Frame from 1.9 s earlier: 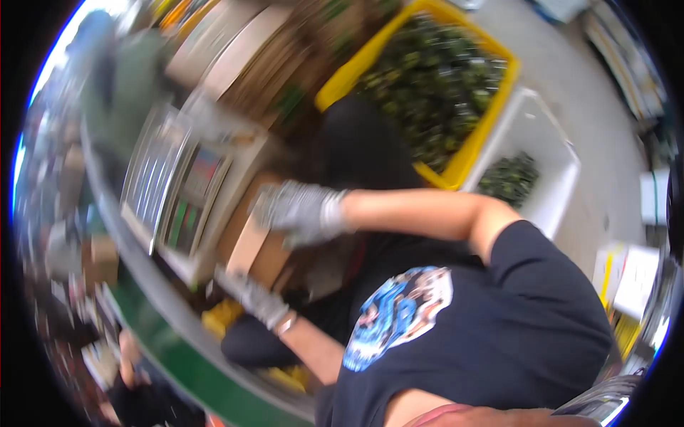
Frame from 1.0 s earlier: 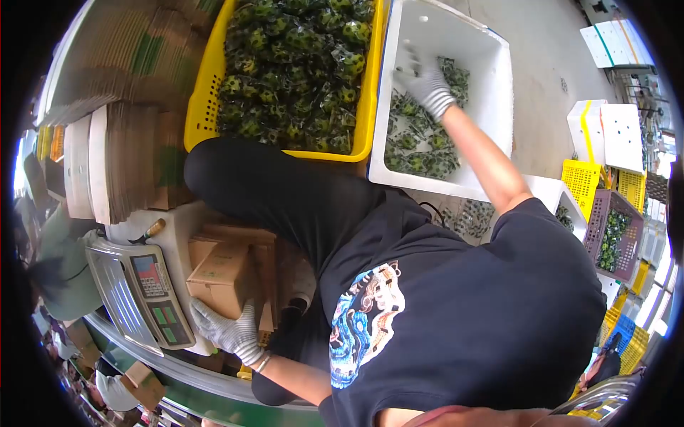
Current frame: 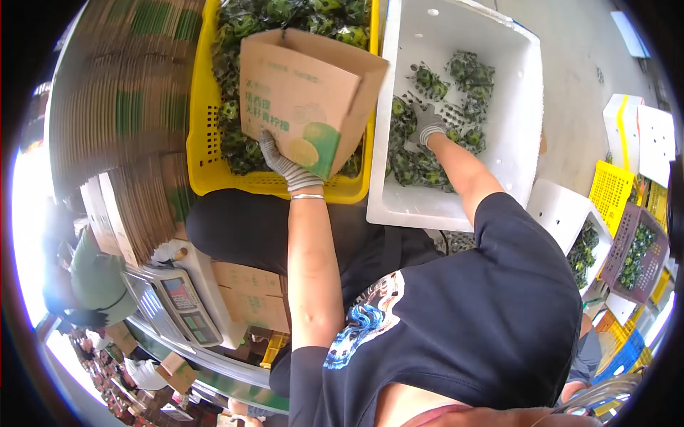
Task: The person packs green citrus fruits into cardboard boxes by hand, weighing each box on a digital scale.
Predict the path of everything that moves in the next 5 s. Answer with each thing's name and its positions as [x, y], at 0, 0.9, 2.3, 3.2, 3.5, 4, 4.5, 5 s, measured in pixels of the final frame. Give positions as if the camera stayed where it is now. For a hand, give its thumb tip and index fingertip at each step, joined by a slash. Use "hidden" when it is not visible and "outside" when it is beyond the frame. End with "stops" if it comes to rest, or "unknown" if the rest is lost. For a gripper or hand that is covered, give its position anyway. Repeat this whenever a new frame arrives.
brown cardboard box with green print: [308, 101] [329, 97] [337, 122] [312, 115] [322, 119] [190, 274] [213, 338] [226, 308]
green citrus in plastic wrap: [404, 110] [329, 108] hidden [263, 96] hidden hidden hidden hidden
handful of wrapped green citrus: hidden [471, 68] [401, 62] [320, 128] hidden hidden hidden hidden
handful of wrapped green citrus: hidden hidden hidden [449, 72] [320, 88] hidden hidden hidden
green citrus in plastic wrap: hidden hidden hidden hidden hidden hidden [428, 113] outside
left hand: [262, 132]/[277, 111] [271, 128]/[287, 108] [271, 132]/[291, 105] [261, 142]/[275, 114] [268, 140]/[284, 108] [192, 223]/[191, 194] [202, 305]/[194, 292] [228, 290]/[221, 271]
right hand: [414, 139]/[417, 105] [468, 79]/[481, 55] [443, 66]/[442, 26] [438, 84]/[442, 61] [357, 108]/[325, 38] [442, 122]/[443, 105] [445, 120]/[443, 115] outside

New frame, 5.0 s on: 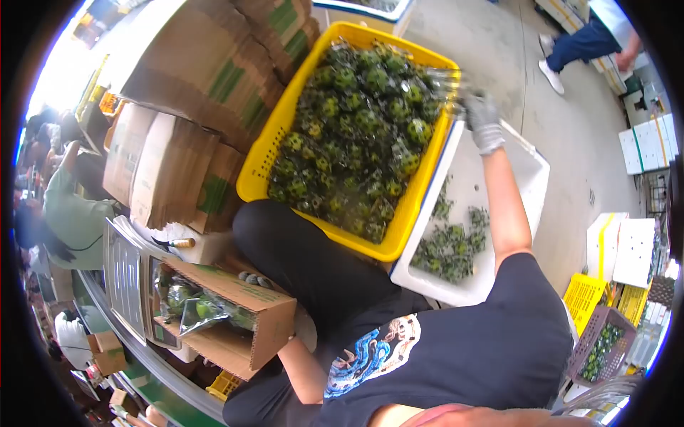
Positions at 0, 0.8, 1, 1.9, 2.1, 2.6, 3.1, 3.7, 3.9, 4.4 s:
brown cardboard box with green print: [224, 315] [200, 301] [169, 266] [110, 296] stops
left hand: [233, 299]/[236, 277] [208, 293]/[207, 267] [187, 302]/[183, 272] [96, 337]/[94, 332] [99, 356]/[101, 348] [118, 345]/[106, 345] [112, 335]/[100, 333] [104, 329]/[103, 332] [105, 331]/[107, 332] [110, 334]/[97, 336]
right hand: [464, 92]/[465, 96] [265, 248]/[243, 183] [221, 333]/[197, 252] [96, 277]/[64, 250] [80, 327]/[60, 319] [105, 308]/[97, 299] [107, 319]/[100, 317] [100, 326]/[101, 327] [103, 318]/[103, 315] [102, 301]/[101, 301]

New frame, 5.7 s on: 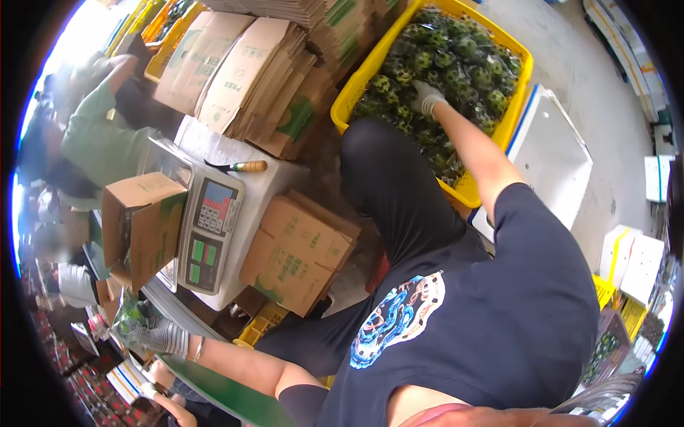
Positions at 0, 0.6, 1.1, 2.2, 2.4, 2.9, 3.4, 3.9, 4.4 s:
brown cardboard box with green print: [144, 227] [144, 227] [144, 227] [144, 227] [144, 227] [135, 234] [139, 222] [129, 271] [181, 383]
green citrus in plastic wrap: [131, 318] [140, 273] [151, 245] [292, 259] stops
green citrus in plastic wrap: [411, 90] [226, 122] hidden hidden hidden hidden hidden hidden hidden
left hand: [130, 315]/[123, 308] [132, 314]/[123, 307] [132, 312]/[121, 302] [131, 290]/[121, 284] [127, 290]/[118, 281] [128, 285]/[121, 272] [124, 275]/[131, 263] [138, 323]/[137, 314] [180, 371]/[174, 397]
right hand: [413, 103]/[415, 82] [245, 150]/[203, 106] [113, 256]/[98, 247] [116, 278]/[114, 269] [141, 249]/[133, 241] [122, 272]/[118, 264] [155, 214]/[123, 217] [153, 270]/[115, 245] [209, 361]/[177, 344]

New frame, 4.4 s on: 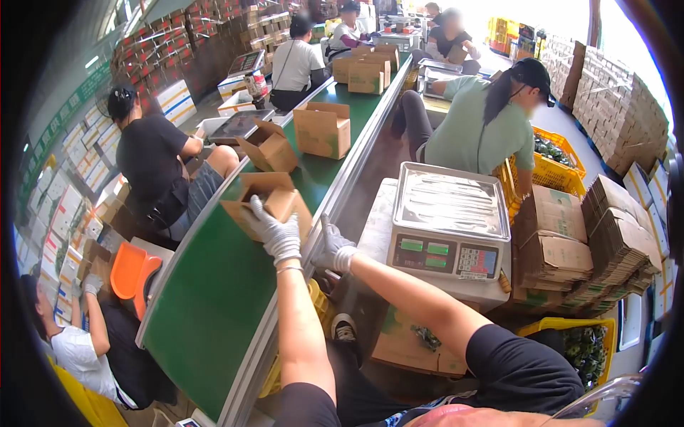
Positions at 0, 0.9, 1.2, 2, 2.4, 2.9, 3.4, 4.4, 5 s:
brown cardboard box with green print: [269, 209] [292, 211] stops
brown cardboard box with green print: [420, 342] [431, 332] [430, 331] [463, 329] [454, 341] stops
green citrus in plastic wrap: [427, 336] [461, 345] [463, 342] hidden hidden [484, 373] [492, 372] [485, 376] [484, 371]
left hand: [291, 214]/[255, 195] [410, 325]/[392, 313] [399, 324]/[385, 315] [425, 349]/[430, 330] [431, 361]/[451, 341] [450, 366]/[447, 356] [442, 341]/[420, 326] [443, 345]/[413, 315] [437, 329]/[421, 308]
right hand: [314, 258]/[326, 215] [458, 336]/[470, 321] [465, 330]/[477, 315] [511, 316]/[508, 303] [483, 352]/[494, 319] [485, 373]/[476, 352] [497, 343]/[491, 333] [490, 376]/[483, 352] [488, 369]/[482, 338]

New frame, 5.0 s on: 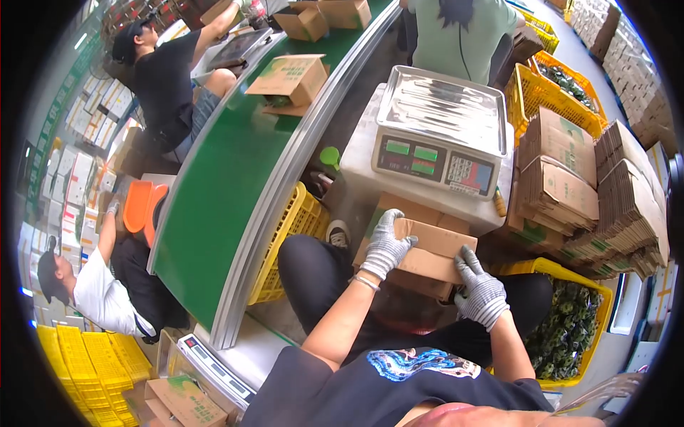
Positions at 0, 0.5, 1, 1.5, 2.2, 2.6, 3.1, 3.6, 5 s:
brown cardboard box with green print: [430, 254] [451, 251] [433, 221] [578, 277] [557, 355] [558, 356] [539, 376] [542, 359] [566, 346]
green citrus in plastic wrap: [460, 299] [500, 302] [547, 304] hidden hidden hidden hidden hidden hidden
handful of wrapped green citrus: hidden hidden hidden hidden [497, 389] [485, 388] [531, 391] [525, 376] [569, 356]
left hand: [415, 240]/[399, 214] [448, 279]/[458, 235] [396, 209]/[399, 195] [569, 298]/[570, 291] [562, 337]/[562, 337] [561, 340]/[561, 338] [553, 351]/[553, 351] [556, 337]/[557, 335] [560, 329]/[562, 332]
right hand: [463, 297]/[460, 260] [466, 292]/[471, 262] [542, 316]/[554, 292] [491, 393]/[507, 396] [489, 381]/[502, 383] [486, 381]/[493, 387] outside/[561, 420] [464, 404]/[468, 407] [619, 331]/[614, 331]

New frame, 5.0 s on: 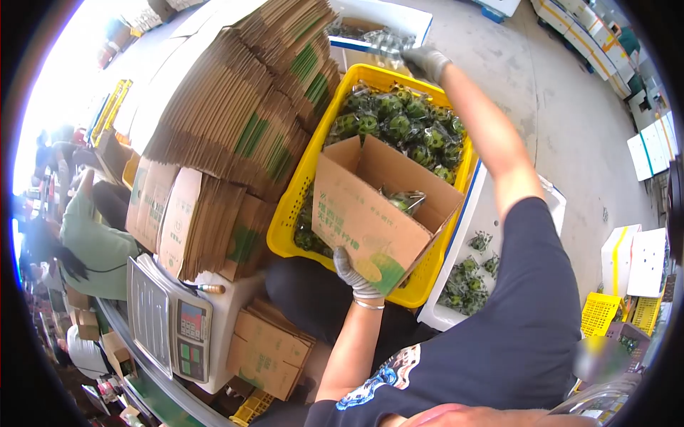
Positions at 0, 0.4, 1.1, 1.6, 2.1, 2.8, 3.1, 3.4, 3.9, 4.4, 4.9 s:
brown cardboard box with green print: [379, 213] [371, 211] [371, 214] [368, 215] [393, 215] [368, 230] [305, 305] [249, 352] [244, 357] [156, 378] [135, 344]
handful of wrapped green citrus: [401, 203] [381, 202] [379, 206] [373, 214] [409, 212] hidden hidden hidden hidden hidden hidden
handful of wrapped green citrus: hidden hidden [452, 260] [464, 254] [497, 242] [383, 234] [282, 300] [259, 353] [230, 354] [155, 389] [124, 339]
green citrus in plastic wrap: hidden hidden hidden hidden hidden [480, 262] [473, 247] [490, 206] [272, 374] [171, 382] [122, 329]
left hand: [337, 250]/[355, 221] [343, 256]/[342, 229] [341, 247]/[359, 221] [336, 248]/[350, 220] [345, 252]/[364, 224] [360, 245]/[378, 228] [344, 271]/[344, 276] [251, 344]/[258, 333] [240, 366]/[241, 344] [169, 414]/[150, 381] [129, 372]/[125, 364]
right hand: [400, 60]/[401, 68] [477, 128]/[475, 130] [443, 279]/[455, 251] [448, 264]/[463, 245] [495, 237]/[496, 231] [482, 248]/[486, 236] [467, 248]/[469, 241] [488, 205]/[489, 185] [261, 404]/[234, 394] [200, 411]/[163, 361] [163, 322]/[125, 294]

